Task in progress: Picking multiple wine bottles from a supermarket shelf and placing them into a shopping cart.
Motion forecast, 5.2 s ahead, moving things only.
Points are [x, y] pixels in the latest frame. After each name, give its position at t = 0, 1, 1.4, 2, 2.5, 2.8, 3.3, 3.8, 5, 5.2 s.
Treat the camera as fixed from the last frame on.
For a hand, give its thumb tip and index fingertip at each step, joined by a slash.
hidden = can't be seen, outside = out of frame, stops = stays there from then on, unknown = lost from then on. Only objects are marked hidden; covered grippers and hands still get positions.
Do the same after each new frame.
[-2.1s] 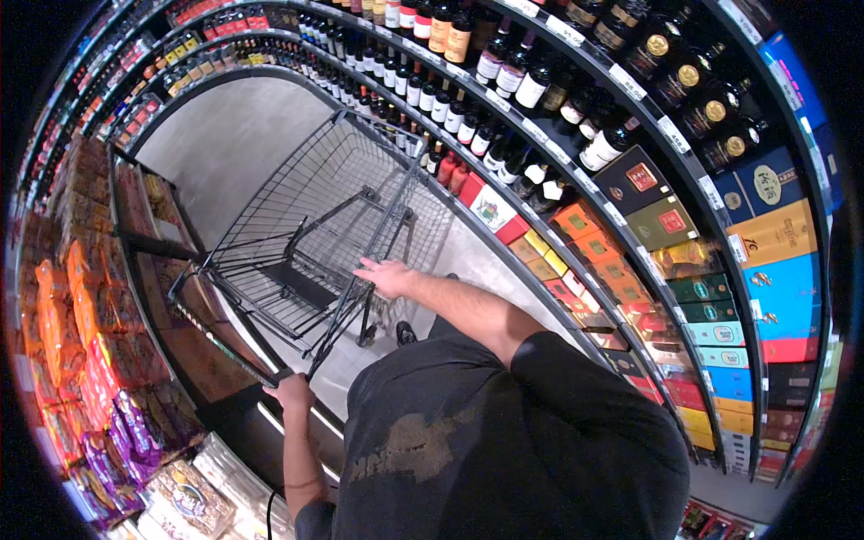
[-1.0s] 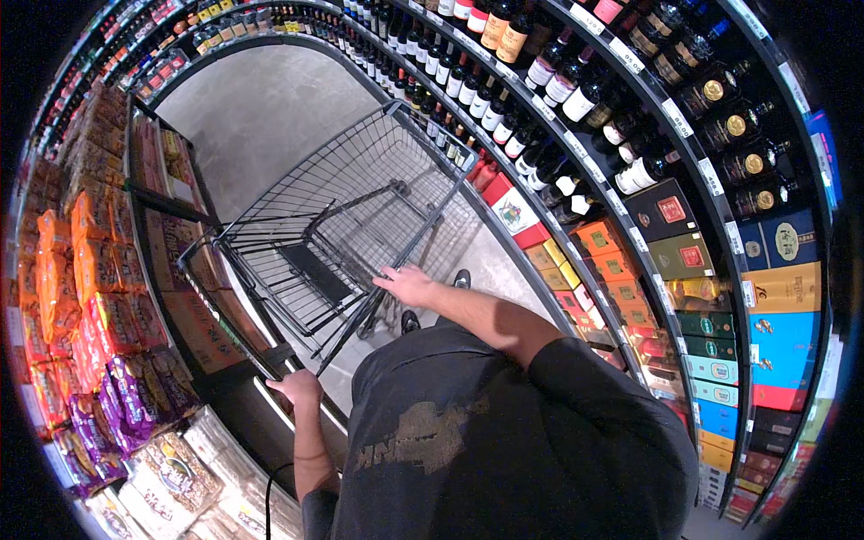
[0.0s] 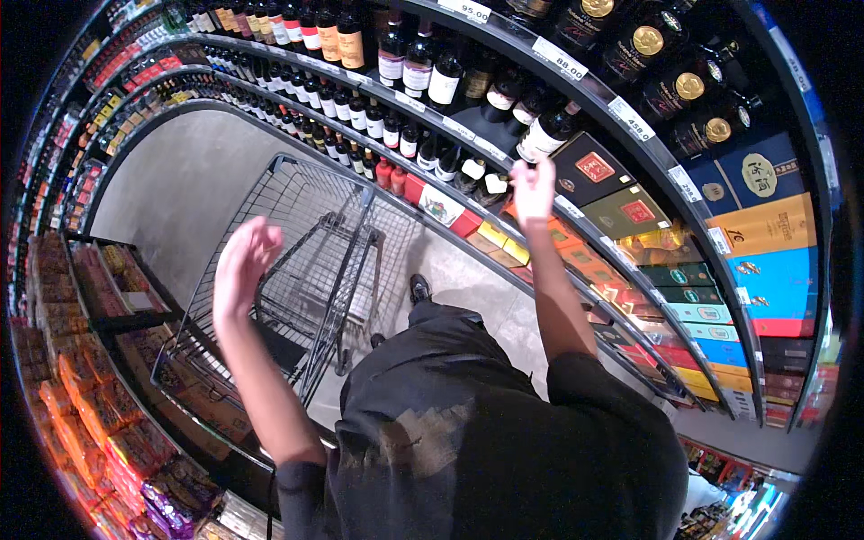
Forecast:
wine bottle with red cap: [547, 134] [543, 135] [541, 122] [527, 110] [521, 130] [503, 135] [339, 188] [278, 275] [258, 301] [251, 299]
left hand: [246, 231]/[263, 223] [525, 116]/[525, 140] [523, 104]/[543, 129] [507, 101]/[532, 113] [500, 118]/[515, 131] [479, 131]/[501, 138] [317, 202]/[347, 200] [279, 273]/[293, 279] [270, 303]/[277, 290] [263, 300]/[270, 288]
right hand: [518, 166]/[529, 150] [560, 116]/[553, 138] [550, 112]/[552, 117] [522, 103]/[528, 94] [505, 148]/[510, 125] [483, 179]/[488, 146] [341, 270]/[319, 237] [290, 299]/[286, 280] [275, 305]/[265, 301] [269, 301]/[256, 299]

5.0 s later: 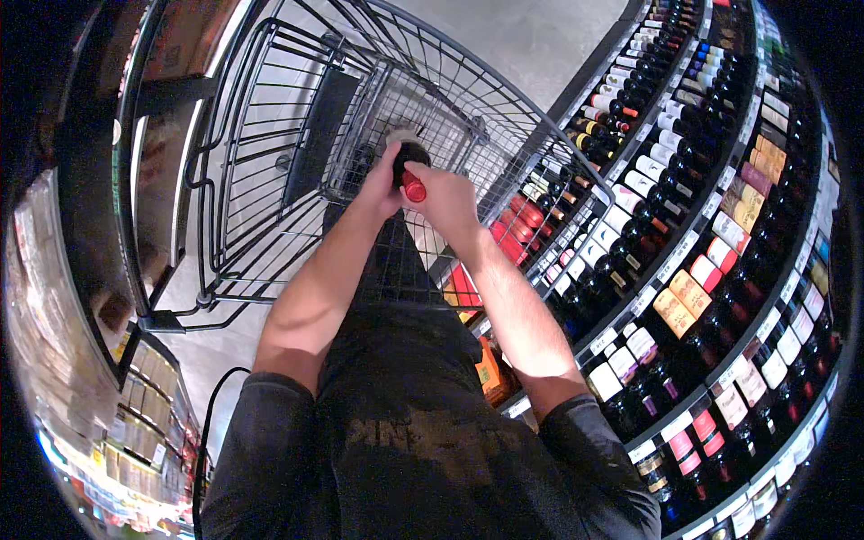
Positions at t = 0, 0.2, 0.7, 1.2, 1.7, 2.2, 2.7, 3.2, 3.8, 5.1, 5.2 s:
wine bottle with red cap: [409, 159] [411, 136] [405, 97] [397, 88] [389, 83] [392, 81] [406, 66] stops
left hand: [396, 144]/[418, 152] [398, 122]/[417, 131] [390, 78]/[412, 88] [388, 71]/[403, 84] [379, 59]/[401, 76] [373, 58]/[394, 76] [355, 146]/[359, 148] [372, 288]/[365, 256] [374, 274]/[371, 249] [594, 372]/[588, 367] [598, 381]/[590, 373]
right hand: [404, 194]/[409, 166] [410, 175]/[411, 143] [399, 125]/[407, 100] [391, 112]/[397, 87] [385, 106]/[399, 79] [417, 204]/[422, 182] [432, 315]/[437, 295] [436, 287]/[441, 275] [435, 276]/[443, 263] [621, 413]/[622, 412] [627, 398]/[632, 401]

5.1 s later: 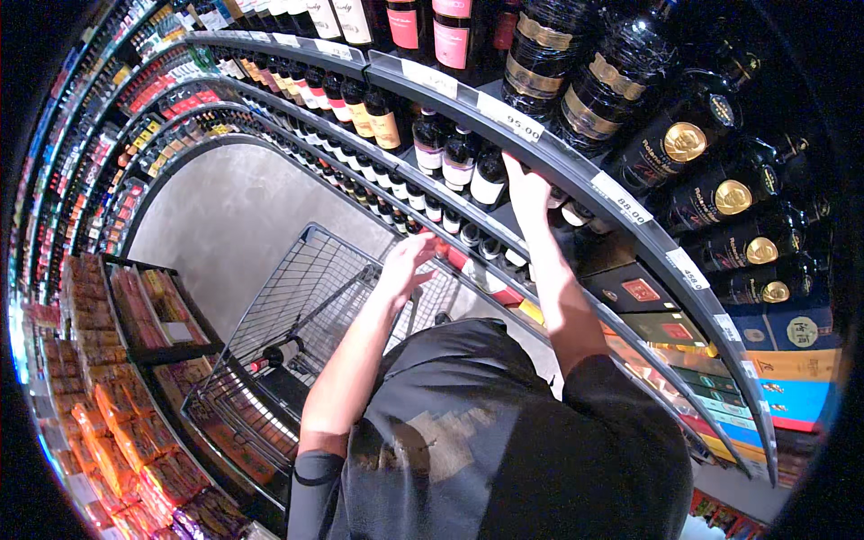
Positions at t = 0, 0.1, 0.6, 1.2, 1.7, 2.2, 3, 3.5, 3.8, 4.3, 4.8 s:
wine bottle with black cap and white label: [489, 180] [489, 180] [488, 182] [500, 206] [498, 213] [450, 261] [350, 327] [322, 349] [313, 359] [321, 361] [329, 370]
left hand: [422, 240]/[432, 239] [441, 225]/[452, 225] [463, 195]/[465, 204] [480, 186]/[495, 197] [484, 184]/[507, 203] [420, 222]/[463, 233] [314, 301]/[340, 302] [287, 333]/[306, 328] [282, 348]/[302, 337] [306, 367]/[320, 353] [320, 373]/[335, 368]
right hand: [510, 152]/[522, 141] [495, 146]/[504, 131] [486, 156]/[490, 139] [494, 182]/[503, 189] [481, 213]/[493, 213] [429, 311]/[445, 303] [353, 372]/[346, 341] [324, 386]/[305, 366] [316, 393]/[295, 377] [310, 373]/[306, 359] [323, 381]/[319, 368]

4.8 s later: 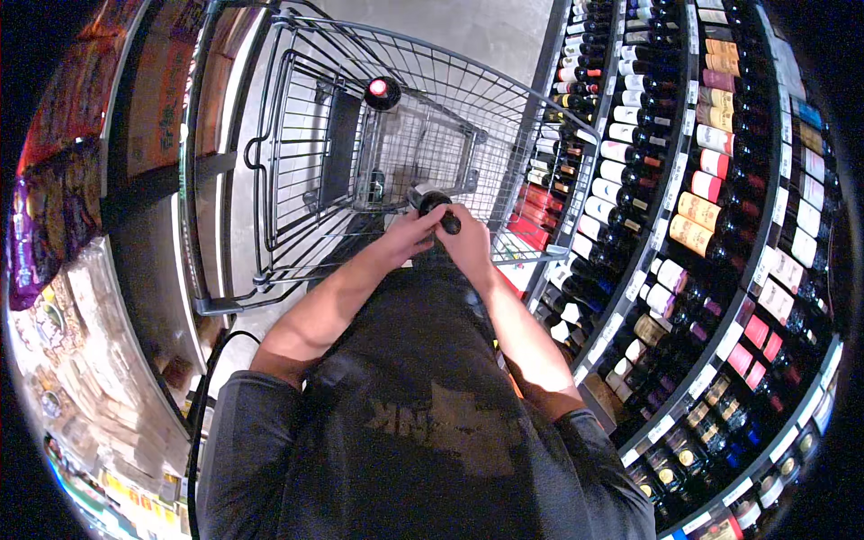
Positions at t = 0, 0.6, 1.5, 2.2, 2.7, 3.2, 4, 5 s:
wine bottle with black cap and white label: [435, 208] [417, 187] [411, 184] [411, 183] [404, 185] [402, 183] [387, 151] [377, 126]
left hand: [439, 210]/[442, 216] [427, 194]/[425, 198] [420, 189]/[419, 194] [406, 180]/[418, 188] [398, 181]/[409, 190] [400, 182]/[406, 184] [384, 154]/[391, 160] [370, 125]/[377, 129]
right hand: [438, 226]/[446, 208] [419, 204]/[427, 187] [416, 202]/[417, 185] [408, 206]/[412, 183] [406, 207]/[407, 182] [402, 205]/[404, 181] [394, 172]/[395, 147] [379, 144]/[385, 122]

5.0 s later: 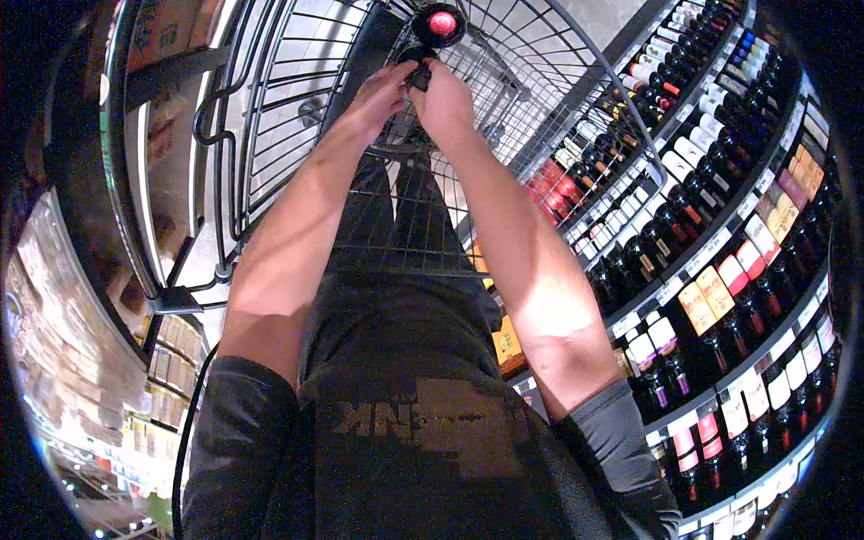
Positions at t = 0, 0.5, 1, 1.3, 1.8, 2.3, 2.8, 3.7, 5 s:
wine bottle with purple cap: [645, 356] [645, 356] [645, 356] [645, 356] [645, 356] [645, 356] [645, 356] [642, 336] [619, 386]
left hand: [409, 64]/[416, 69] [402, 61]/[414, 57] [390, 51]/[397, 57] [384, 63]/[387, 76] [388, 157]/[385, 167] [410, 187]/[411, 174] [549, 235]/[547, 228] [635, 344]/[625, 337] [635, 378]/[622, 382]
right hand: [413, 91]/[430, 64] [408, 90]/[427, 63] [412, 100]/[435, 71] [449, 140]/[455, 120] [468, 248]/[471, 238] [467, 267]/[466, 249] [588, 330]/[592, 321] [649, 352]/[663, 351] [613, 401]/[620, 403]

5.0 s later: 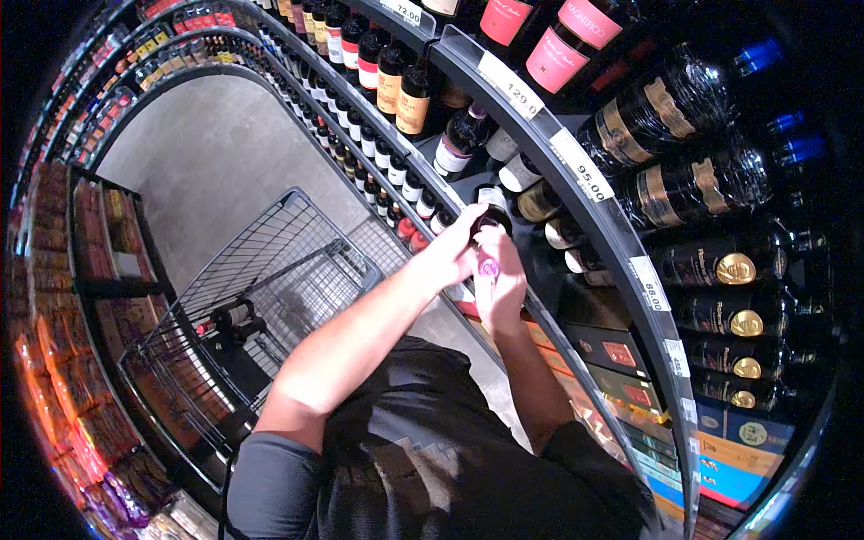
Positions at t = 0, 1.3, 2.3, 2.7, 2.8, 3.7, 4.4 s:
wine bottle with purple cap: [490, 232] [276, 355] [277, 362] [282, 360] [280, 363] [286, 357] [289, 359]
left hand: [486, 203]/[498, 223] [273, 340]/[293, 340] [271, 364]/[289, 356] [279, 367]/[287, 358] [282, 366]/[290, 359] [291, 360]/[300, 356] [286, 359]/[300, 357]
right hand: [481, 255]/[486, 242] [284, 388]/[271, 366] [283, 368]/[279, 356] [287, 369]/[285, 357] [287, 369]/[284, 358] stops

